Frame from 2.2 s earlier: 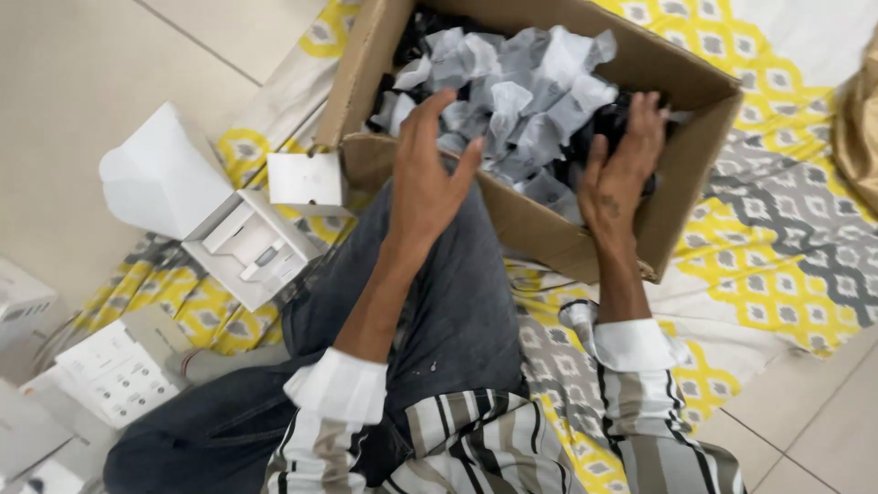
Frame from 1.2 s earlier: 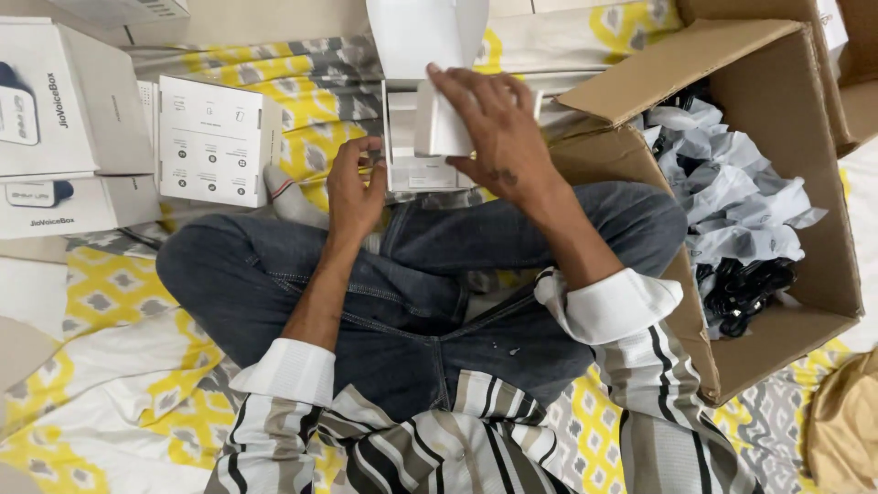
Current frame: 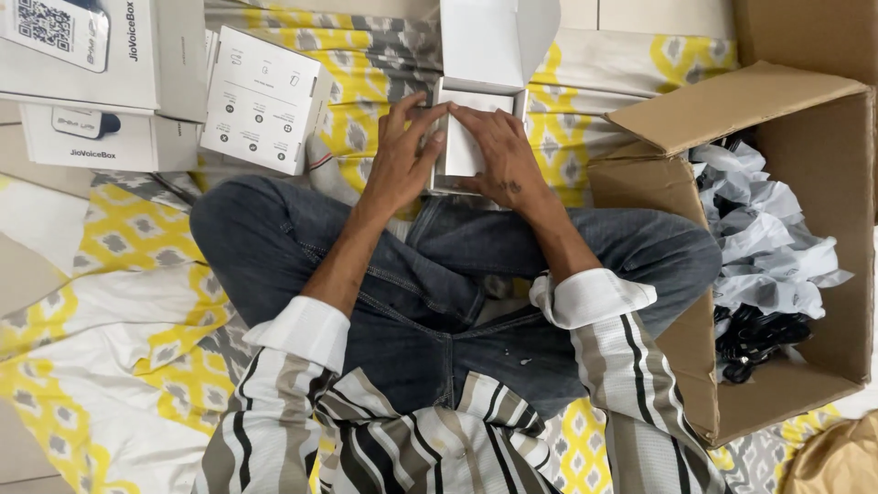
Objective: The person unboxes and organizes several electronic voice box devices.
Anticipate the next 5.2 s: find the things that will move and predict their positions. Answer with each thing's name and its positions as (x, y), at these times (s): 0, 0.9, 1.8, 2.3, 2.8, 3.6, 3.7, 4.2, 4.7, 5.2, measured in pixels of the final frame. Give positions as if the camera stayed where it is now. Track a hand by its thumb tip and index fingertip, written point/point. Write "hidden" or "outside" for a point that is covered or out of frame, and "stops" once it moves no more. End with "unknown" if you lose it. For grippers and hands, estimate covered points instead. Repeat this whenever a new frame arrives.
left hand: (435, 129)/(440, 105) (451, 132)/(440, 118) (445, 133)/(445, 101) (464, 155)/(455, 128) (473, 159)/(460, 129) (474, 133)/(471, 119) (478, 129)/(464, 120) (475, 119)/(453, 125) (475, 119)/(453, 112) (469, 118)/(451, 101)
right hand: (456, 185)/(455, 102) (456, 191)/(452, 121) (490, 154)/(524, 107) (536, 125)/(546, 100) (526, 144)/(527, 110) (521, 131)/(523, 108) (518, 127)/(522, 107) (515, 120)/(514, 113) (507, 110)/(512, 111) (505, 91)/(515, 85)

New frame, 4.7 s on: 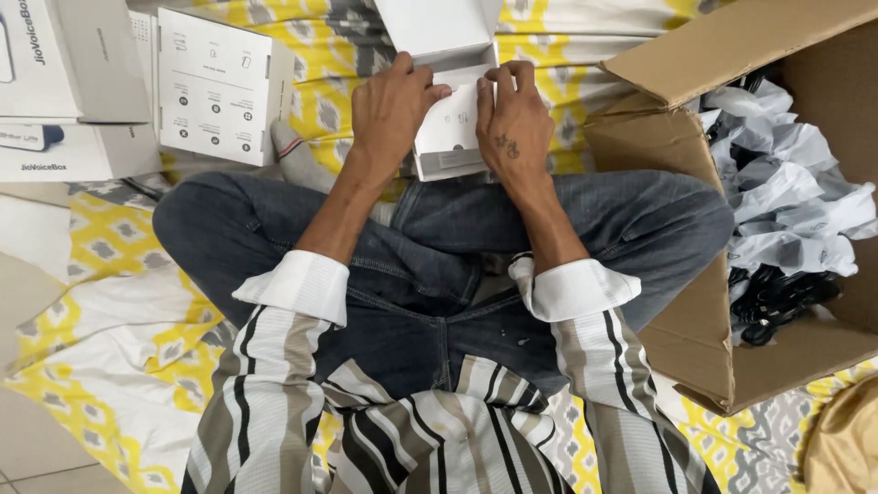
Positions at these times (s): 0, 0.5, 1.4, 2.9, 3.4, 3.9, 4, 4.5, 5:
white JioVoiceBox carton with hinged lid: (453, 107) (456, 105) (459, 114) (446, 111) (459, 105) (478, 113) (478, 113) (492, 118) (493, 113)
small white accessory box: (451, 119) (453, 112) (468, 114) (441, 90) (459, 94) hidden hidden hidden hidden
left hand: (450, 95)/(426, 88) (442, 94)/(422, 77) (462, 157)/(473, 67) (437, 132)/(395, 61) (425, 14)/outside (444, 121)/(428, 71) (438, 122)/(419, 67) (459, 134)/(435, 80) (393, 140)/(412, 100)
right hand: (482, 83)/(489, 83) (480, 61)/(491, 51) (491, 87)/(490, 66) (464, 131)/(463, 86) (583, 38)/(539, 17) (524, 135)/(519, 125) (522, 134)/(517, 125) (515, 157)/(515, 138) (544, 143)/(545, 112)

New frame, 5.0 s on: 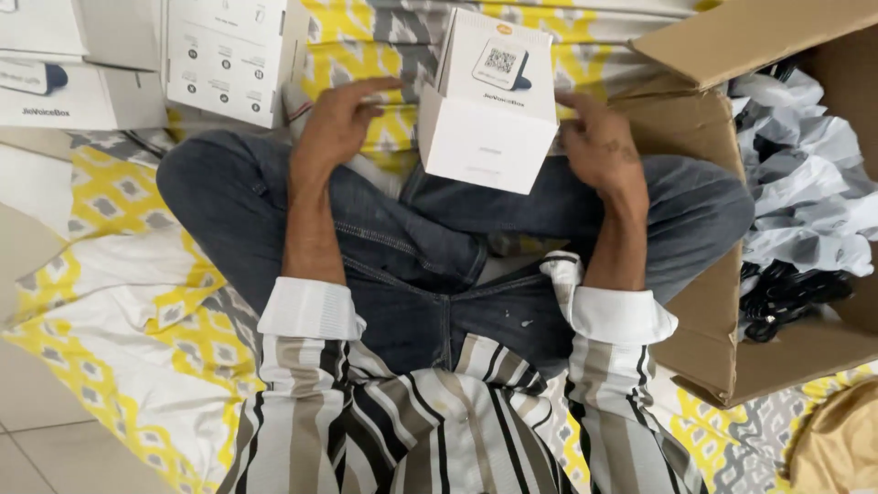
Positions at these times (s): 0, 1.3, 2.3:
white JioVoiceBox carton with hinged lid: (494, 99) outside outside
left hand: (391, 123)/(412, 83) outside (73, 212)/outside
right hand: (544, 131)/(547, 99) (90, 291)/(42, 169) (44, 236)/(25, 219)

